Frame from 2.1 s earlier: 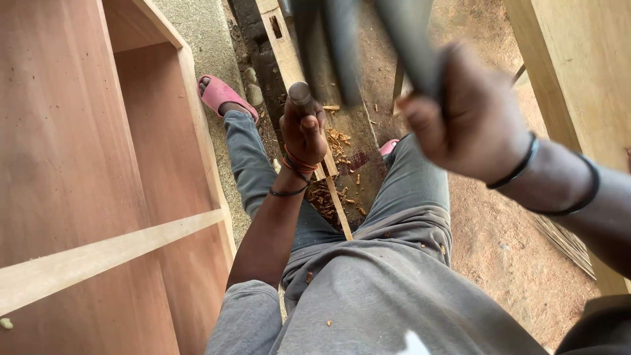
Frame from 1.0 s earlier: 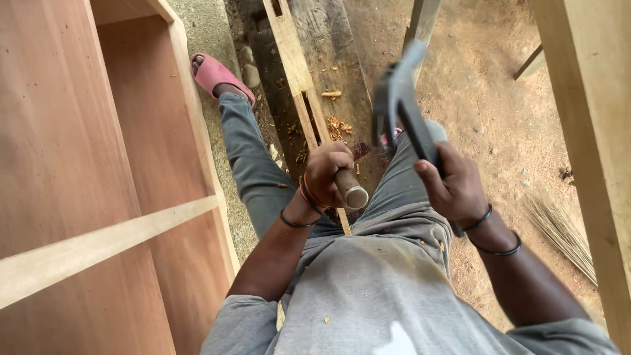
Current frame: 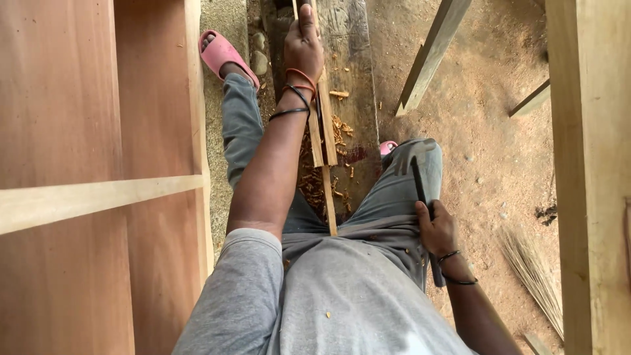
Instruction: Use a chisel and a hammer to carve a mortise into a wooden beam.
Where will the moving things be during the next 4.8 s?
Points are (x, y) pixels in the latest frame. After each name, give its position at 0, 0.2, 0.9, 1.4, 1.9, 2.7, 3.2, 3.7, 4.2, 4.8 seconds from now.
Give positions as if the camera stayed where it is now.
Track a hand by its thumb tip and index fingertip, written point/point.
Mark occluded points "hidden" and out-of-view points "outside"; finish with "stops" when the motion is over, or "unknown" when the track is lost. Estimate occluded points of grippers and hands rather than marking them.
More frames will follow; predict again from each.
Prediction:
claw hammer with black handle: (421, 197) (435, 195) (431, 194) (429, 193) (441, 125) (538, 74) (480, 64) (413, 95) (389, 109) (382, 117)
chisel with metal-capped wooden handle: (308, 44) (310, 49) (304, 56) (312, 66) (323, 90) (322, 97) (323, 97) (322, 96) (321, 97) hidden
left hand: (305, 14)/(318, 35) (300, 14)/(316, 39) (292, 48)/(318, 56) (306, 70)/(329, 70) (323, 101)/(339, 95) (322, 110)/(339, 102) (320, 112)/(339, 94) (318, 103)/(336, 102) (323, 105)/(335, 105) (324, 100)/(335, 103)
right hand: (419, 202)/(426, 212) (429, 198)/(434, 215) (425, 197)/(430, 215) (424, 198)/(428, 215) (440, 156)/(447, 162) (496, 139)/(526, 124) (471, 147)/(508, 138) (433, 159)/(458, 143) (413, 162)/(440, 152) (416, 169)/(440, 161)

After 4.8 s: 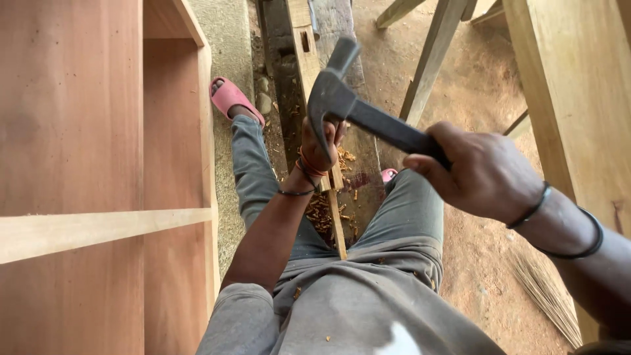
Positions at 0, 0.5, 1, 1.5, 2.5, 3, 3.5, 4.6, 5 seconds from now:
claw hammer with black handle: (383, 124) (382, 128) outside (381, 123) (443, 215) (438, 217) (437, 212) stops
chisel with metal-capped wooden handle: hidden hidden (332, 122) (328, 137) (337, 177) (323, 91) (318, 76) (324, 91) (326, 93)
left hand: (331, 118)/(340, 122) (337, 121)/(335, 131) (330, 130)/(346, 128) (335, 125)/(345, 130) (344, 177)/(349, 163) (319, 56)/(330, 78) (323, 38)/(331, 58) (307, 62)/(327, 72) (314, 66)/(332, 81)
right hand: (415, 166)/(436, 160) (405, 165)/(429, 158) (527, 53)/(508, 68) (418, 148)/(430, 135) (427, 224)/(436, 228) (424, 225)/(435, 228) (423, 219)/(434, 222) stops

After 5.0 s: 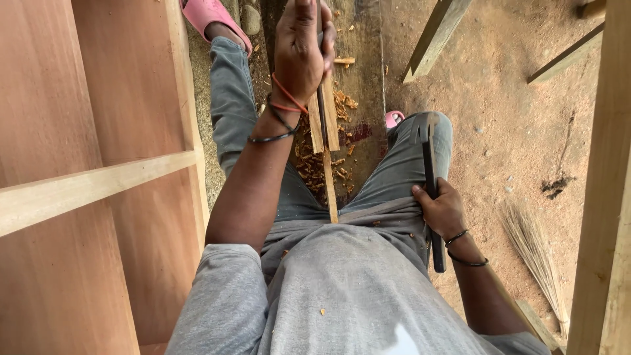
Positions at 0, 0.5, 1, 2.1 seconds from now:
claw hammer with black handle: (431, 183) (430, 183) (452, 130) (438, 120)
chisel with metal-capped wooden handle: (317, 41) (312, 46) (330, 73) (333, 173)
left hand: outside/(328, 23) (294, 20)/(324, 31) (362, 74)/(348, 83) (371, 156)/(351, 161)
right hand: (415, 188)/(423, 194) (414, 188)/(422, 193) (433, 161)/(453, 161) (441, 163)/(457, 157)

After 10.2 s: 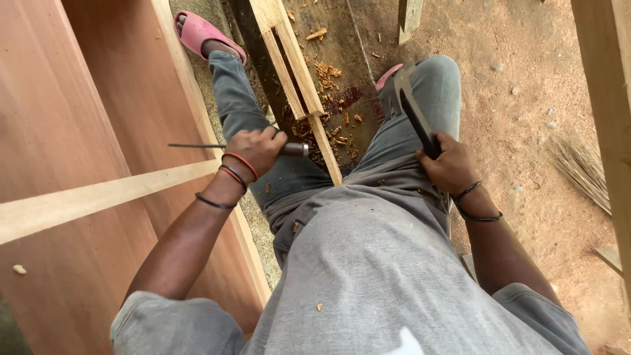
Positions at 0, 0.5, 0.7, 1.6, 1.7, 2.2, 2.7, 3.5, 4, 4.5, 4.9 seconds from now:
claw hammer with black handle: (419, 126) (395, 127) (391, 130) (388, 128) (388, 127) (385, 127) (385, 126) outside outside (319, 44) (317, 64)
chisel with metal-capped wooden handle: (251, 148) (271, 164) (262, 151) (203, 55) (210, 43) (236, 27) (250, 22) (269, 41) (268, 43) (262, 58) (264, 71)
left hand: (278, 142)/(282, 138) (298, 165)/(298, 156) (290, 150)/(284, 139) (217, 31)/(224, 43) (223, 18)/(229, 28) outside/(252, 24) (274, 3)/(264, 31) (298, 25)/(288, 43) (293, 28)/(291, 44) (288, 41)/(289, 48) (291, 50)/(289, 59)
right hand: (417, 154)/(429, 146) (402, 151)/(419, 141) (399, 152)/(417, 144) (400, 149)/(418, 142) (399, 149)/(417, 143) (397, 148)/(415, 140) (397, 147)/(416, 141) (437, 54)/(451, 32) (390, 73)/(416, 29) (362, 94)/(376, 57) (366, 87)/(378, 44)

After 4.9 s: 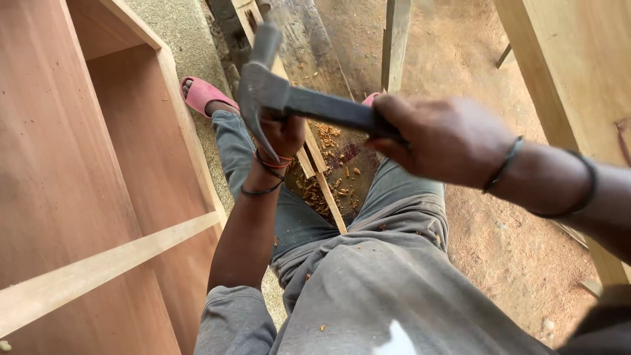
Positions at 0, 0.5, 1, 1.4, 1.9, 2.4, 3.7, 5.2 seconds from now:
claw hammer with black handle: (330, 109) (330, 48) (368, 40) (338, 93) (355, 123) (427, 193) (420, 180) (359, 131)
chisel with metal-capped wooden handle: (275, 116) (277, 108) (277, 112) (274, 111) (295, 131) (270, 79) (256, 84) (290, 135)
left hand: (300, 97)/(297, 105) (303, 92)/(296, 105) (304, 96)/(297, 109) (302, 97)/(297, 111) (313, 114)/(309, 111) (274, 42)/(275, 60) (261, 55)/(265, 73) (319, 113)/(311, 106)
right hand: (375, 127)/(383, 91) (373, 129)/(394, 82) (380, 127)/(401, 81) (386, 143)/(400, 100) (386, 163)/(395, 132) (428, 204)/(435, 194) (417, 189)/(424, 180) (399, 167)/(407, 139)

